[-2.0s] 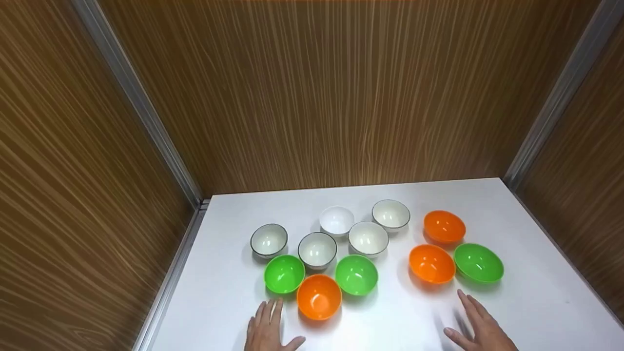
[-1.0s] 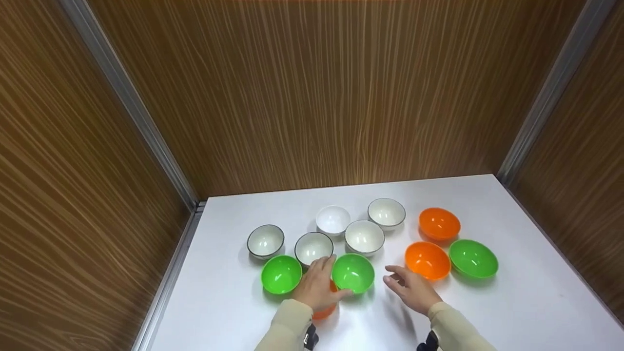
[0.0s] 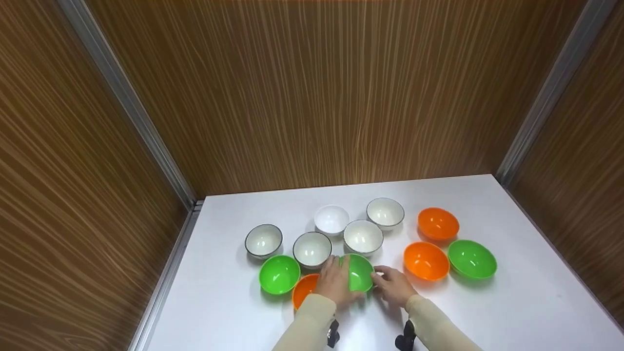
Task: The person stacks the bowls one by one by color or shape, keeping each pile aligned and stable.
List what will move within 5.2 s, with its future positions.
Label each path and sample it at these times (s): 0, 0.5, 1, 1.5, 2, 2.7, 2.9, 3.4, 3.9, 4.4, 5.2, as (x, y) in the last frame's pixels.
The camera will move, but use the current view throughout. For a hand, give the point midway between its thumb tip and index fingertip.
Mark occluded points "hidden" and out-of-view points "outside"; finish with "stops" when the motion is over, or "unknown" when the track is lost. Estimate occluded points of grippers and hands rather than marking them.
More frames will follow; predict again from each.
green plastic bowl: (357, 273) (367, 279) (373, 283) (376, 285) (375, 291) stops
orange plastic bowl: (307, 291) (307, 291) (307, 291) (307, 291) (307, 291) (307, 291) (307, 291) (307, 291) (307, 291) (307, 291) (322, 290)
left hand: (361, 271) (372, 278) (377, 281) (379, 283) (373, 291) (372, 293) (372, 293) (367, 302) (351, 323) (301, 295) (303, 297)
right hand: (375, 269) (385, 273) (393, 276) (395, 278) (397, 282) (398, 287) (398, 287) (404, 286) (408, 287) (401, 280) (398, 282)

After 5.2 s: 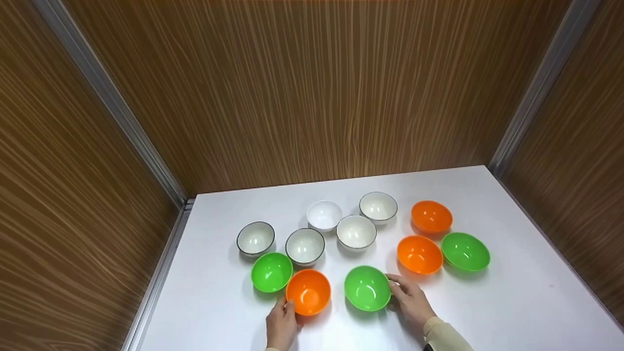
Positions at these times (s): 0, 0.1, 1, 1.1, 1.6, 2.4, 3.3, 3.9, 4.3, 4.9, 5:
green plastic bowl: (368, 289) (368, 289) (368, 289) (368, 289) (369, 289) (365, 304) (361, 312) stops
orange plastic bowl: (308, 292) (308, 293) (313, 285) (316, 284) (336, 278) (357, 283) (360, 287) stops
left hand: (296, 295) (296, 295) (301, 288) (304, 286) (324, 279) (342, 278) stops

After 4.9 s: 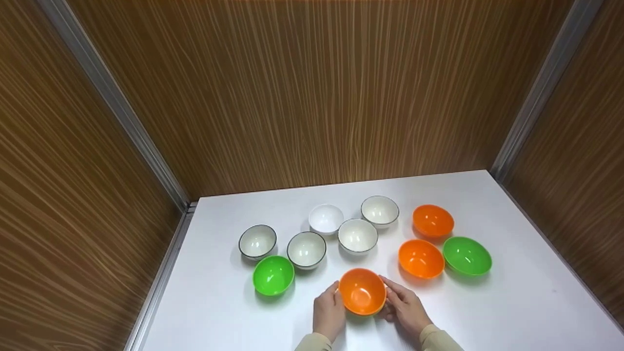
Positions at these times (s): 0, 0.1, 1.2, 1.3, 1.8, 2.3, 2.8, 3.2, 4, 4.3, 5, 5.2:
plain white plastic bowl: (326, 219) (326, 219) (326, 219) (326, 219) (326, 219) (326, 219) (326, 219) (326, 219) (326, 218) (326, 218) (326, 203) (331, 205)
left hand: (344, 283) (344, 282) (358, 291) (355, 287) (335, 243) (319, 212) (313, 213) (314, 214) (317, 221) (316, 220) (314, 201) (319, 203)
right hand: (388, 280) (388, 280) (389, 282) (390, 282) (392, 286) (392, 285) (396, 288) (395, 287) (393, 289) (393, 290) (391, 292) (389, 293)

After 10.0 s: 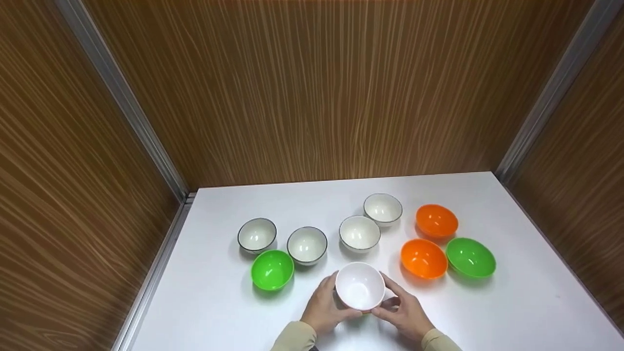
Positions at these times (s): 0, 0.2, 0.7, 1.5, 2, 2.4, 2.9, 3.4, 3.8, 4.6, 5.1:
orange plastic bowl: (424, 259) (424, 259) (424, 259) (424, 259) (424, 259) (424, 259) (424, 259) (424, 259) (425, 260) (425, 258) (409, 253)
left hand: (355, 287) (356, 287) (355, 285) (355, 287) (355, 287) (355, 287) (353, 285) (355, 285) (356, 285) (355, 284) (353, 274)
right hand: (380, 288) (381, 289) (382, 289) (381, 289) (381, 288) (382, 289) (420, 281) (444, 275) (440, 270) (438, 267) (425, 260)

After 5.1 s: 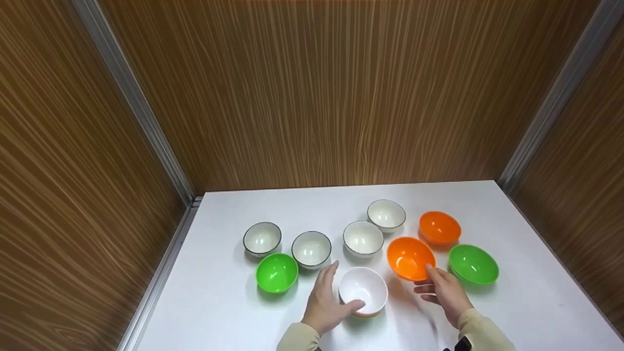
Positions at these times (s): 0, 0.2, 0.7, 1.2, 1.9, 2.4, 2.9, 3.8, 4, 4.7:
orange plastic bowl: (411, 258) (402, 258) (376, 272) (370, 277) (366, 286) stops
right hand: (428, 266) (420, 264) (397, 268) (392, 267) (389, 274) (389, 275) (388, 277) (404, 270) (436, 259) (516, 265)

